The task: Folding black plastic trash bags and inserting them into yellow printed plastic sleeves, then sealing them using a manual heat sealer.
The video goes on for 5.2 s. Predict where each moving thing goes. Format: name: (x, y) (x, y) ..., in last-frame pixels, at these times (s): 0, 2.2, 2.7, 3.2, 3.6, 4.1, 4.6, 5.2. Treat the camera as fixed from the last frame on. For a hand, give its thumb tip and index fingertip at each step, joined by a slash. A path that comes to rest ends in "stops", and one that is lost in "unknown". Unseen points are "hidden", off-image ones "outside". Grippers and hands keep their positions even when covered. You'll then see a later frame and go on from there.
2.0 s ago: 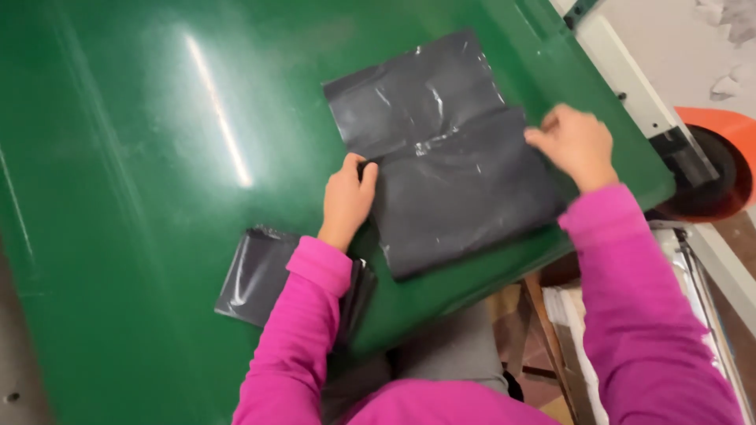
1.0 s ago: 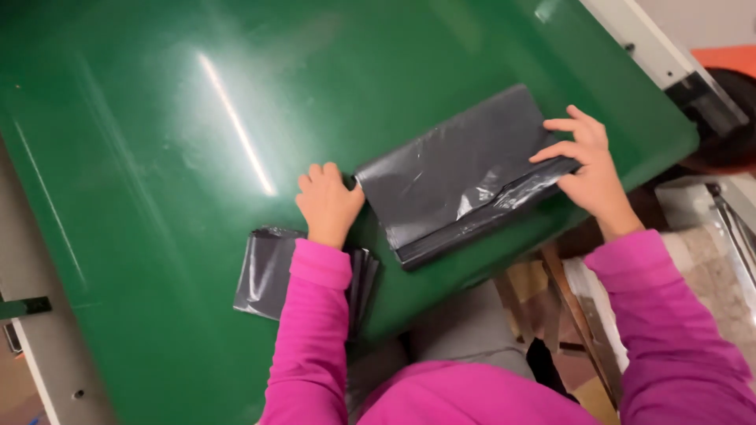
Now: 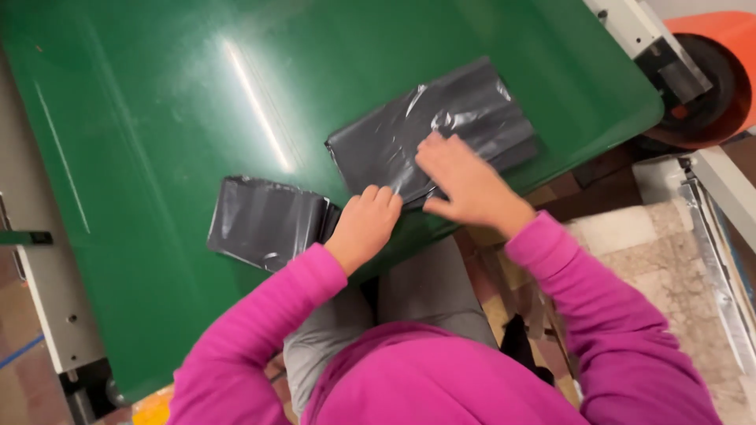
black trash bag bundle: (431, 132) hidden (476, 223) (459, 222) (427, 224) (424, 205) (443, 70) (389, 179)
yellow printed plastic sleeve: hidden outside (358, 118) (376, 119) (372, 121) (386, 107) (395, 112) (429, 202)
left hand: (397, 222)/(390, 208) outside (380, 155)/(371, 146) (398, 177)/(394, 168) (409, 175)/(401, 157) (395, 168)/(396, 158) (378, 120)/(369, 98) (295, 184)/(317, 118)

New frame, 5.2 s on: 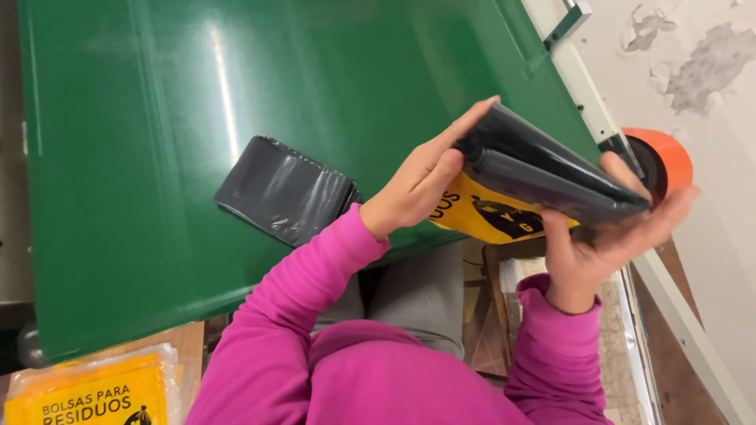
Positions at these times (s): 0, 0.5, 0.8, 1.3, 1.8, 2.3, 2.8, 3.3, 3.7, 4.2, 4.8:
black trash bag bundle: (286, 192) (286, 192) (299, 194) (333, 168) (349, 169) (373, 225) (400, 249) (349, 257) (341, 260) (334, 257) (325, 201)
yellow printed plastic sleeve: (502, 210) (427, 176) (474, 142) (478, 167) stops
yellow printed plastic sleeve: (94, 399) (94, 399) (94, 399) (94, 399) outside (101, 274) (276, 163) (273, 154) (267, 145) (253, 140) (254, 132)
left hand: (459, 153)/(483, 107) (345, 113)/(350, 81) (264, 173)/(242, 156) (205, 294)/(191, 289) (162, 416)/(156, 419) (184, 265)/(174, 263) (333, 200)/(325, 193) (343, 189)/(340, 174) (339, 173)/(336, 167) (325, 172)/(327, 164) (285, 210)/(286, 203)
right hand: (544, 204)/(674, 183) (487, 126)/(500, 143) (554, 123)/(547, 137) (353, 158)/(359, 150) (361, 162)/(370, 162) (390, 221)/(382, 204) (426, 245)/(418, 225) (359, 239)/(356, 218) (347, 233)/(344, 211) (338, 229)/(334, 209) (323, 172)/(329, 160)

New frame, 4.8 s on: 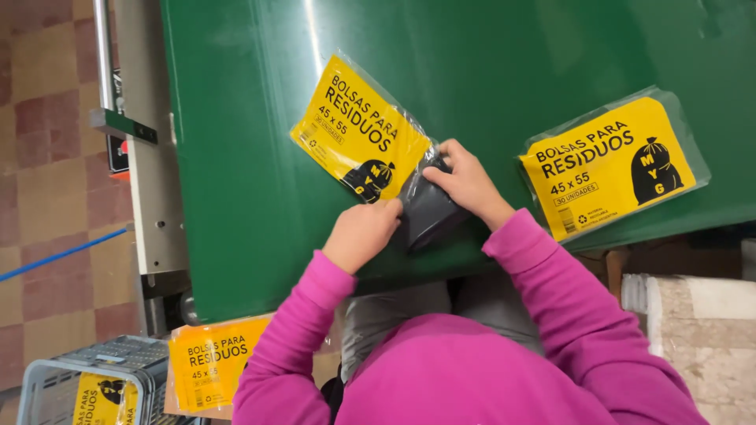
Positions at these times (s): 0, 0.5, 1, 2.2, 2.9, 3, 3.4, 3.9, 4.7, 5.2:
black trash bag bundle: (428, 203) (567, 130) outside hidden hidden hidden hidden hidden hidden hidden
yellow printed plastic sleeve: (612, 165) (612, 165) (612, 165) (612, 165) (612, 165) (612, 165) (612, 165) (561, 150) hidden hidden
yellow printed plastic sleeve: (364, 132) (479, 203) outside outside outside outside outside stops
left hand: (390, 212)/(390, 205) (455, 175)/(457, 149) (707, 329)/(741, 319) outside outside outside outside (608, 86)/(577, 80) unknown
right hand: (427, 172)/(434, 158) (612, 195)/(744, 137) outside outside outside outside outside outside outside outside

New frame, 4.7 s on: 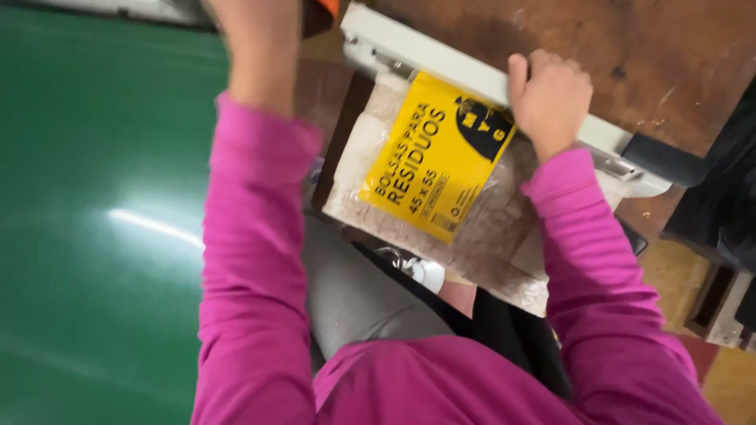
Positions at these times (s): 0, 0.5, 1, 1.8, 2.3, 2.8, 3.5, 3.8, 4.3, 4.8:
yellow printed plastic sleeve: (437, 158) (437, 158) (437, 158) (440, 182) (307, 299) outside outside outside hidden hidden
white heat sealer arm: (526, 100) (524, 108) (515, 105) (520, 126) (484, 224) hidden hidden hidden hidden hidden
right hand: (520, 59)/(534, 78) (519, 75)/(532, 90) (513, 75)/(524, 89) (511, 70)/(524, 88) (313, 227)/(303, 191) outside outside outside outside outside

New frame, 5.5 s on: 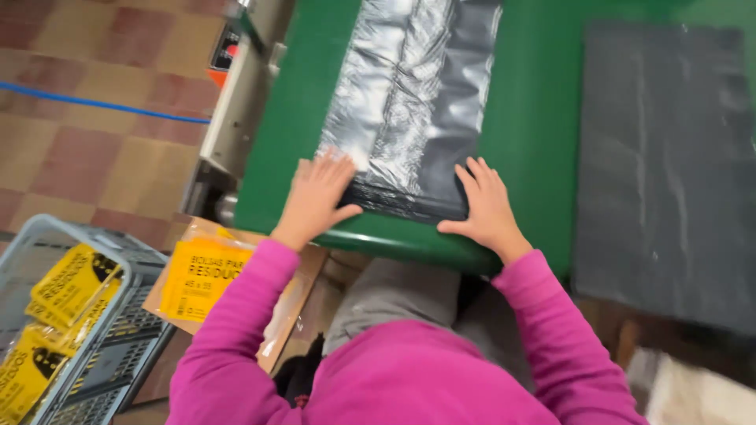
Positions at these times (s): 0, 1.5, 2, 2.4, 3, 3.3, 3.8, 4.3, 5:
black trash bag bundle: (408, 106) (435, 115) (436, 116) (437, 116) (428, 150) (432, 167) (461, 167) (479, 170) (449, 160)
left hand: (361, 211)/(350, 167) (373, 96)/(366, 103) (372, 100)/(366, 107) (371, 100)/(363, 108) (372, 101)/(367, 87) (413, 172)/(416, 127) (400, 216)/(399, 204) (445, 130)/(426, 133) (624, 275)/(639, 271)
right hand: (439, 227)/(461, 170) (495, 60)/(516, 26) (493, 72)/(507, 49) (482, 72)/(497, 48) (462, 158)/(473, 132) (408, 146)/(433, 114) (407, 227)/(411, 195) (516, 208)/(509, 193) (638, 319)/(656, 310)

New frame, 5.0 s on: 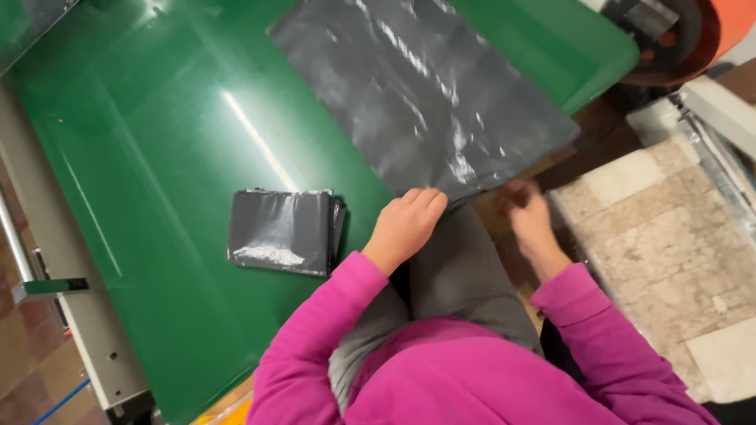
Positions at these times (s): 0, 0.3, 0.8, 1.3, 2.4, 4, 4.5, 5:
black trash bag bundle: (425, 94) (416, 101) (400, 93) (390, 99) (416, 127) hidden hidden (484, 94)
left hand: (435, 211)/(438, 201) (361, 140)/(357, 139) (313, 110)/(315, 114) (323, 115)/(315, 120) (413, 146)/(387, 104) (421, 224)/(409, 211) (272, 409)/(262, 417) outside
right hand: (501, 203)/(505, 185) (509, 118)/(508, 74) (429, 32)/(450, 13) (382, 4)/outside (383, 115)/(377, 87) unknown

